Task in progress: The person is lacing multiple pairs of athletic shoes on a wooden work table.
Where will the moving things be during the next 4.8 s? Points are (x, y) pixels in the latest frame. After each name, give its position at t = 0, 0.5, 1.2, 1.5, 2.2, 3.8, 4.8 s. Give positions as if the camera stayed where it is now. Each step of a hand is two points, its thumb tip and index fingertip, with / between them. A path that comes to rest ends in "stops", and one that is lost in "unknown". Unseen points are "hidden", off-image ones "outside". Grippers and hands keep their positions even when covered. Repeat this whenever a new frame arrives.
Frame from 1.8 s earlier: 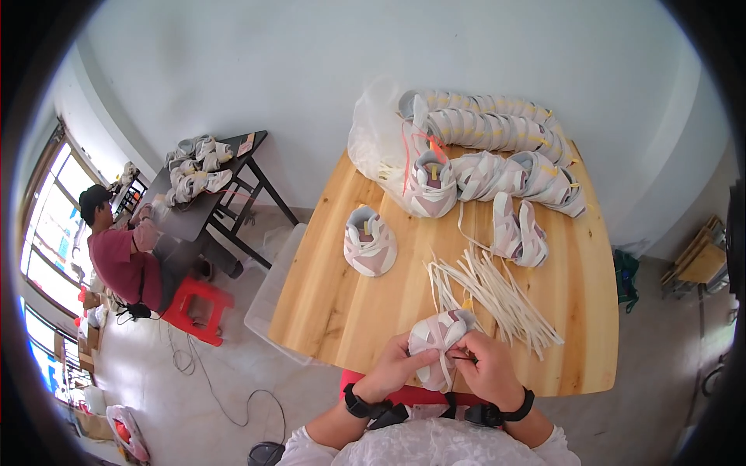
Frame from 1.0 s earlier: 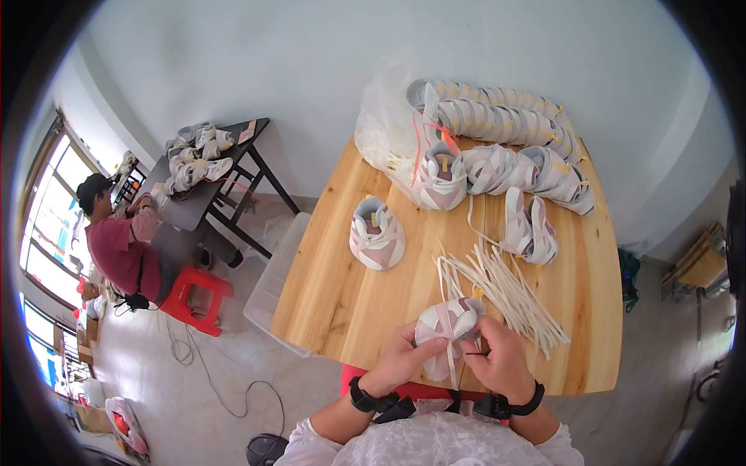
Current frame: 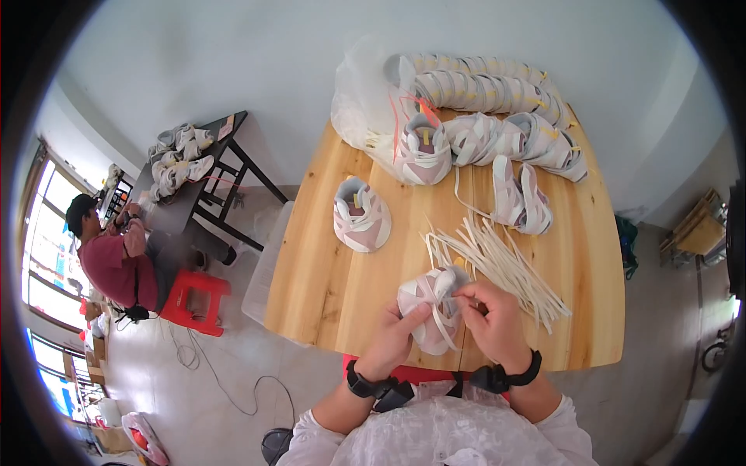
white and pink shoe upper: (431, 308) (436, 312) (420, 301) (429, 311) (414, 294) (428, 295) (447, 299)
thin black lacing tool: (477, 306) (474, 310) (497, 315) (460, 318) (483, 327) hidden hidden
left hand: (426, 309)/(431, 291) (432, 314)/(438, 298) (408, 300)/(414, 283) (426, 314)/(429, 293) (399, 296)/(403, 279) (420, 305)/(423, 285) (450, 327)/(442, 300)
right hand: (462, 300)/(462, 296) (458, 311)/(460, 305) (480, 308)/(485, 292) (450, 319)/(451, 311) (463, 317)/(468, 302) (458, 317)/(457, 316) (453, 317)/(464, 300)

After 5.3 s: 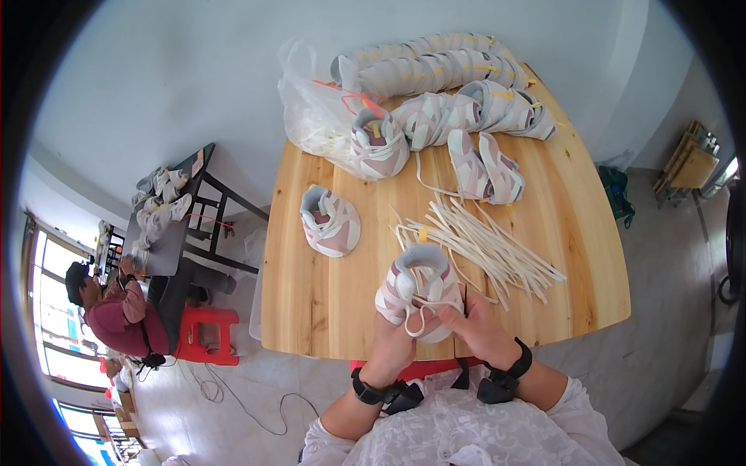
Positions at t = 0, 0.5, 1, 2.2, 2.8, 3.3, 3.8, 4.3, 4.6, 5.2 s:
white and pink shoe upper: (420, 291) (411, 289) (410, 291) (405, 291) (394, 288) (390, 286) (388, 287) (398, 282) (398, 283) (389, 269)
thin black lacing tool: hidden (491, 310) (461, 318) (453, 312) (425, 310) (419, 306) (417, 305) (423, 298) (423, 296) (423, 291)
white flat shoelace: (415, 319) (414, 313) (418, 324) (410, 320) (398, 319) (395, 317) (408, 321) (418, 318) (420, 316) (405, 302)
left hand: (427, 311)/(417, 291) (420, 305)/(409, 291) (425, 310)/(414, 292) (421, 310)/(406, 287) (408, 305)/(388, 284) (405, 306)/(377, 278) (413, 306)/(400, 288) (411, 304)/(417, 290) (411, 304)/(413, 291) (405, 290)/(402, 276)
right hand: (438, 312)/(434, 292) (449, 306)/(465, 292) (438, 312)/(445, 310) (437, 314)/(447, 307) (443, 326)/(439, 314) (440, 322)/(436, 310) (442, 324)/(432, 308) (433, 319)/(430, 312) (426, 318)/(422, 307) (430, 299)/(423, 297)

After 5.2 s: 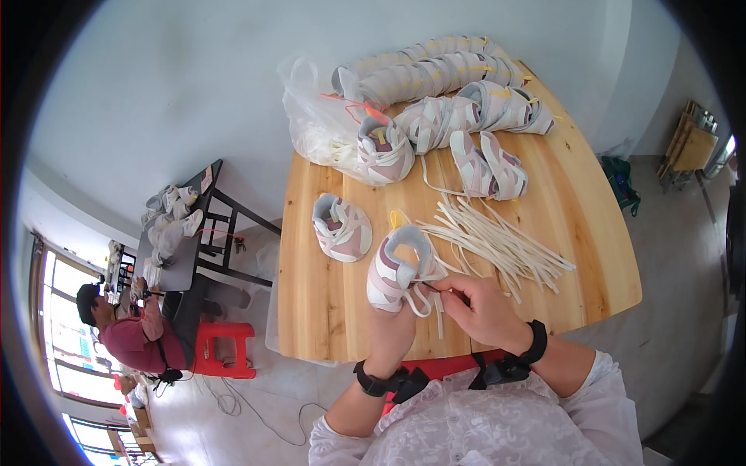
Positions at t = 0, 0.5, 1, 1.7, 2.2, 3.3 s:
white and pink shoe upper: (402, 269) (403, 274) (405, 276) (401, 270) (417, 281) (423, 277)
thin black lacing tool: (436, 289) (429, 285) hidden hidden (456, 293) hidden
white flat shoelace: (420, 301) (429, 302) (422, 306) (419, 295) (433, 315) (443, 306)
left hand: (419, 288)/(415, 275) (414, 293)/(423, 279) (415, 296)/(421, 280) (415, 286)/(415, 271) (436, 305)/(429, 283) (447, 304)/(439, 275)
right hand: (443, 296)/(436, 295) (437, 291)/(438, 295) (429, 298)/(432, 292) (430, 294)/(431, 284) (454, 283)/(453, 274) (444, 279)/(435, 259)

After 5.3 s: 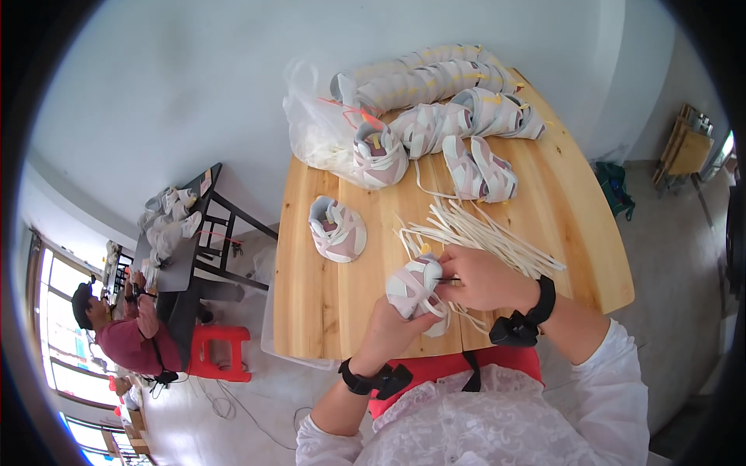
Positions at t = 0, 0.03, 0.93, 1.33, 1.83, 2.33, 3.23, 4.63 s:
white and pink shoe upper: (416, 291) (416, 291) (409, 291) (411, 295) (411, 292) (405, 296) (404, 303) (410, 296)
white flat shoelace: (434, 308) (433, 308) (435, 302) (428, 305) (425, 312) (426, 314) (420, 302) (418, 301)
left hand: (434, 316)/(430, 289) (435, 318)/(432, 291) (437, 318)/(427, 281) (417, 321)/(409, 284) (421, 318)/(419, 295) (412, 317)/(406, 291) (394, 309)/(394, 289) (406, 300)/(408, 286)
right hand: (439, 286)/(442, 279) (440, 289)/(442, 282) (438, 288)/(433, 281) (444, 295)/(441, 286) (436, 290)/(436, 277) (434, 283)/(437, 272) (446, 287)/(447, 276) (427, 301)/(429, 299)

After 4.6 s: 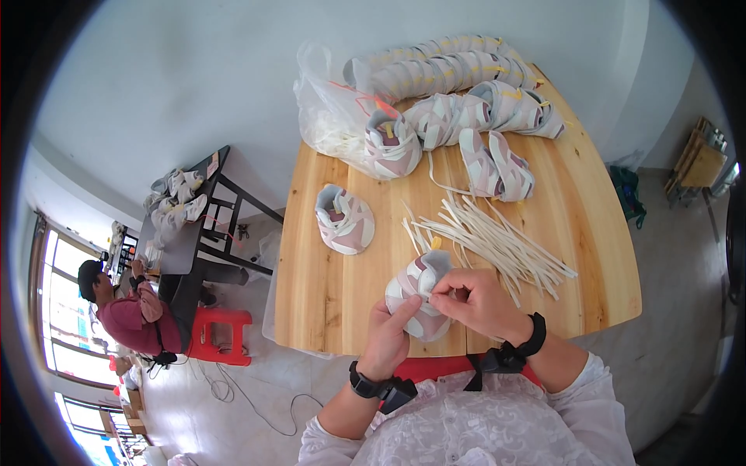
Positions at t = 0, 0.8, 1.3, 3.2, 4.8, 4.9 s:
thin black lacing tool: (455, 292) (460, 297) hidden hidden (433, 306) (433, 305)
white flat shoelace: (427, 301) (431, 302) (443, 320) hidden hidden hidden
left hand: (415, 298)/(418, 282) (421, 306)/(422, 290) (433, 318)/(427, 301) unknown
right hand: (436, 301)/(438, 298) (437, 305)/(445, 302) (443, 313)/(455, 314) unknown

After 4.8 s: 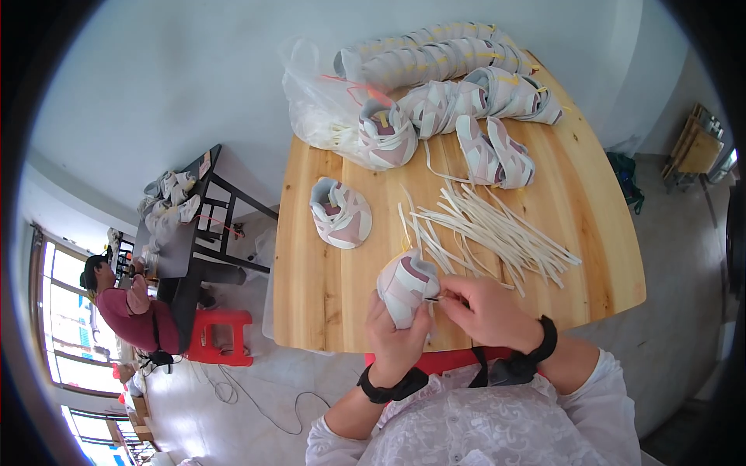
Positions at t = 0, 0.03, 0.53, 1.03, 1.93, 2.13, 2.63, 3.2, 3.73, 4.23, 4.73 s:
white and pink shoe upper: (408, 289) (408, 289) (407, 280) (419, 282) (418, 267) (407, 275) (428, 308) (429, 296) (411, 288) (406, 286) (427, 276)
thin black lacing tool: (435, 299) (435, 298) (433, 290) (435, 288) (433, 274) (464, 267) (460, 278) (473, 261) (491, 312) (492, 313) hidden
white flat shoelace: hidden hidden (427, 301) hidden hidden (430, 281) (452, 317) (449, 306) (444, 302) (438, 297) (457, 282)
left hand: (422, 307)/(419, 293) (422, 307)/(419, 292) (421, 297)/(414, 279) (423, 291)/(423, 275) (420, 277)/(418, 263) (401, 273)/(401, 261) (420, 293)/(426, 276) (424, 294)/(427, 274) (393, 293)/(402, 271) (384, 291)/(394, 266) (427, 309)/(423, 285)
right hand: (443, 309)/(429, 292) (444, 305)/(431, 288) (441, 298)/(433, 289) (444, 296)/(448, 291) (443, 279)/(449, 274) (458, 275)/(464, 262) (442, 300)/(438, 279) (457, 275)/(459, 265) (461, 319)/(458, 291) (464, 314)/(462, 296) (467, 287)/(459, 282)

